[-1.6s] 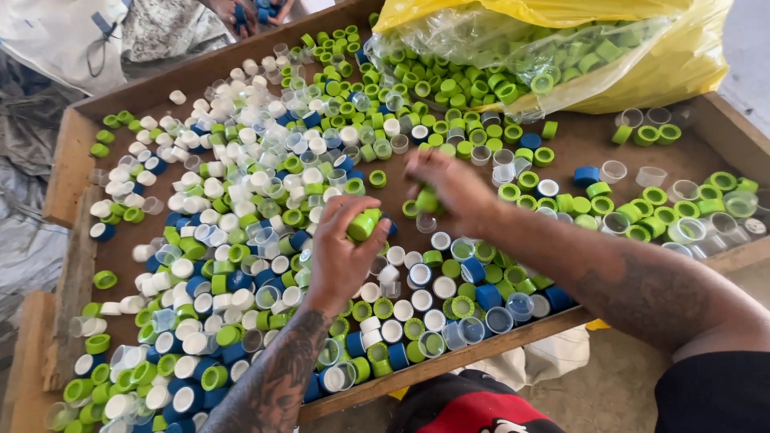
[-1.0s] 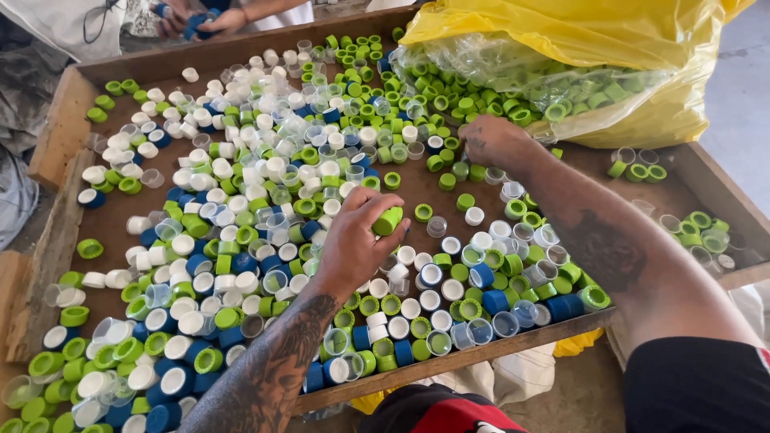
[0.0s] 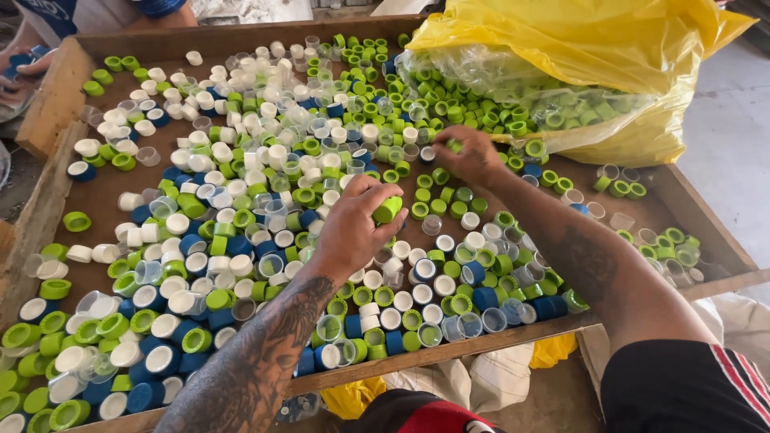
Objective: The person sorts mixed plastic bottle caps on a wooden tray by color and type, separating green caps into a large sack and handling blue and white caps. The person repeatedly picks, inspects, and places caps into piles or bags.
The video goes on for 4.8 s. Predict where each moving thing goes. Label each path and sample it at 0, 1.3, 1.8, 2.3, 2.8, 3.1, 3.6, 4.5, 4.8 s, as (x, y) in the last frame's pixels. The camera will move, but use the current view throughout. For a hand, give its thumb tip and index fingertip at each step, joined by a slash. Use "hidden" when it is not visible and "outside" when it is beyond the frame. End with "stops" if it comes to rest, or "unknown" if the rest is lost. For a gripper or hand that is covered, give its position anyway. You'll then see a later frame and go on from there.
handful of green caps: (386, 210) (368, 194) (371, 196) (367, 196) (373, 197) (375, 197) (380, 204) (380, 202) (341, 183)
handful of green caps: hidden hidden hidden (456, 203) (456, 203) (456, 203) (429, 195) (433, 199) (448, 181)
left hand: (404, 210)/(401, 188) (386, 195)/(382, 174) (389, 197)/(384, 175) (386, 196)/(381, 175) (390, 197)/(386, 178) (393, 199)/(389, 179) (396, 205)/(393, 184) (394, 206)/(391, 185) (358, 183)/(353, 175)
right hand: (435, 151)/(433, 145) (450, 239)/(443, 220) (450, 194)/(449, 173) (493, 207)/(465, 176) (499, 221)/(493, 211) (491, 207)/(478, 178) (418, 208)/(403, 161) (432, 209)/(417, 185) (446, 193)/(431, 168)

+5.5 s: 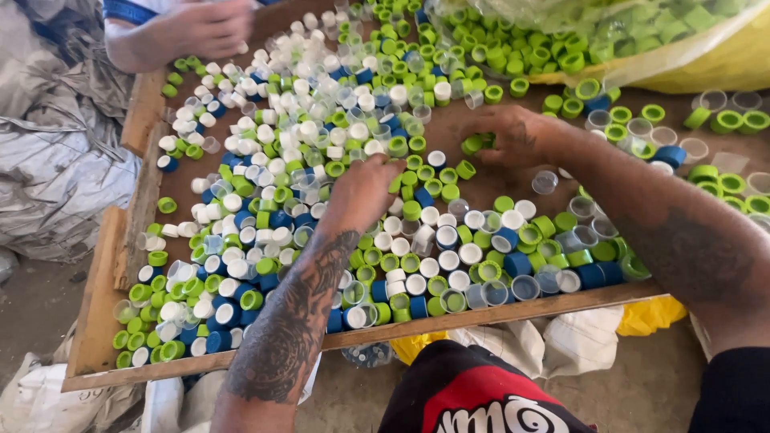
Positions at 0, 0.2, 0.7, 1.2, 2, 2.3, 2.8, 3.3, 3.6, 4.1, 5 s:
handful of green caps: (395, 182) (399, 183) (408, 185) (418, 188) (400, 165) (398, 157) (409, 157) (423, 169) (454, 183) (460, 187) (568, 280)
handful of green caps: (478, 143) (462, 192) (450, 198) (450, 196) (455, 169) (451, 160) (452, 146) (484, 115) (509, 102) (507, 104) (713, 169)
left hand: (394, 197)/(402, 182) (394, 199)/(410, 182) (402, 205)/(421, 185) (412, 202)/(425, 180) (421, 177)/(414, 151) (420, 166)/(412, 144) (433, 165)/(423, 142) (431, 180)/(436, 159) (451, 192)/(460, 171) (457, 198)/(470, 185) (605, 298)/(587, 279)
right hand: (476, 167)/(454, 142) (469, 207)/(443, 191) (459, 212)/(431, 196) (456, 210)/(427, 190) (456, 183)/(440, 163) (445, 171)/(430, 150) (443, 156)/(436, 136) (482, 135)/(475, 110) (485, 123)/(482, 112) (493, 126)/(490, 117) (715, 217)/(712, 196)

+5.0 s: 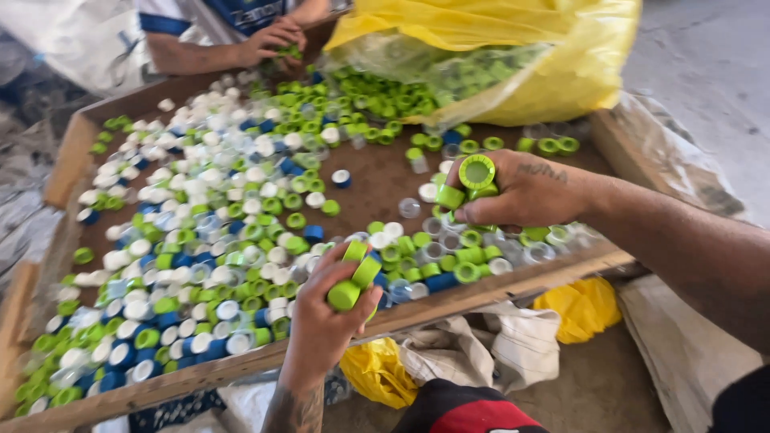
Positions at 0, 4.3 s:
left hand: (379, 290)/(376, 276) (135, 330)/(125, 277)

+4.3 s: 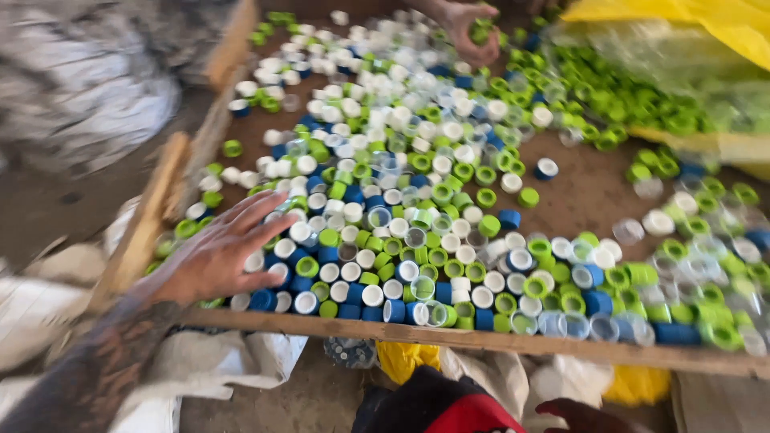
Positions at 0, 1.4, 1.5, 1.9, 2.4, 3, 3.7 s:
pile of mixed bottle caps: (379, 198) (407, 204) (413, 198) (406, 179) (411, 187) (402, 154) (409, 159)
left hand: (282, 281)/(293, 220) (356, 304)/(401, 251) (377, 290)/(415, 239) (356, 281)/(392, 243) (384, 319)/(422, 324) (384, 253)/(419, 225) (350, 303)/(388, 275)

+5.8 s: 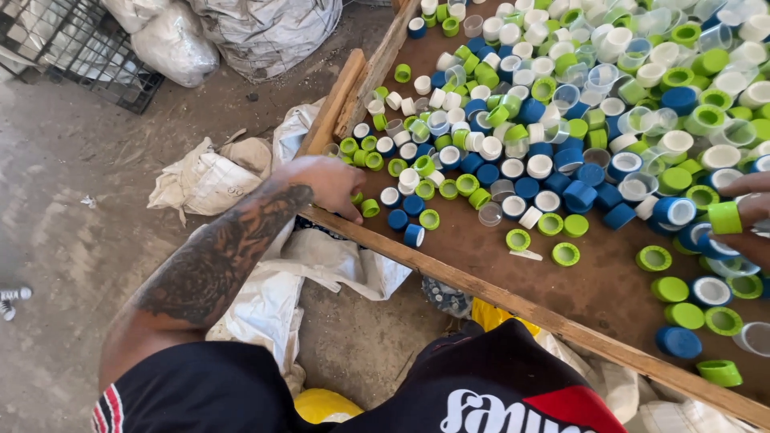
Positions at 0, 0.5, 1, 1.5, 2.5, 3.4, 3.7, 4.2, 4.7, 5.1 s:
green plastic cap: hidden outside (684, 234) (642, 201) hidden hidden hidden hidden hidden hidden
handful of clear caps: hidden outside (769, 213) (736, 208) hidden hidden hidden hidden hidden hidden
left hand: (360, 222)/(357, 190) (486, 194)/(492, 174) (703, 253)/(743, 223) (639, 226)/(677, 174) (620, 252)/(680, 244) (609, 245)/(651, 250) (609, 246)/(650, 250) (608, 246)/(650, 249) (625, 250)/(651, 255) (627, 255)/(649, 258)

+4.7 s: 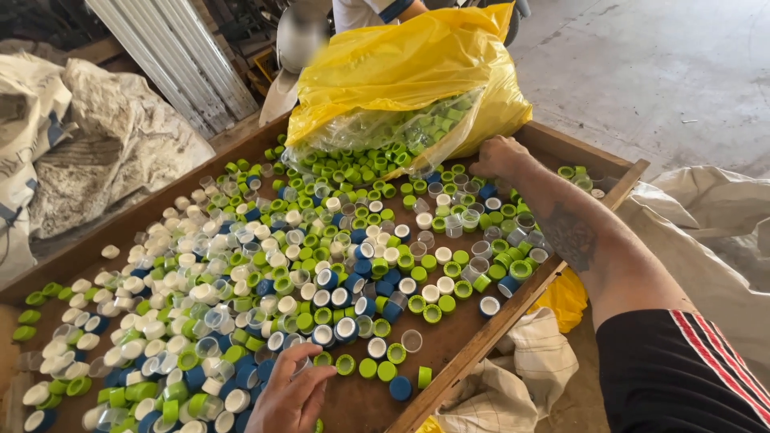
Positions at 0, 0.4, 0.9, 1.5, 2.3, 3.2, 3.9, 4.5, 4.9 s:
right hand: (475, 166)/(488, 170) (487, 171)/(497, 178) (486, 152)/(490, 154) (510, 172)/(505, 171) (501, 152)/(488, 149) (566, 103)/(560, 93) (552, 108)/(563, 106) (465, 196)/(445, 184) (512, 177)/(516, 177)

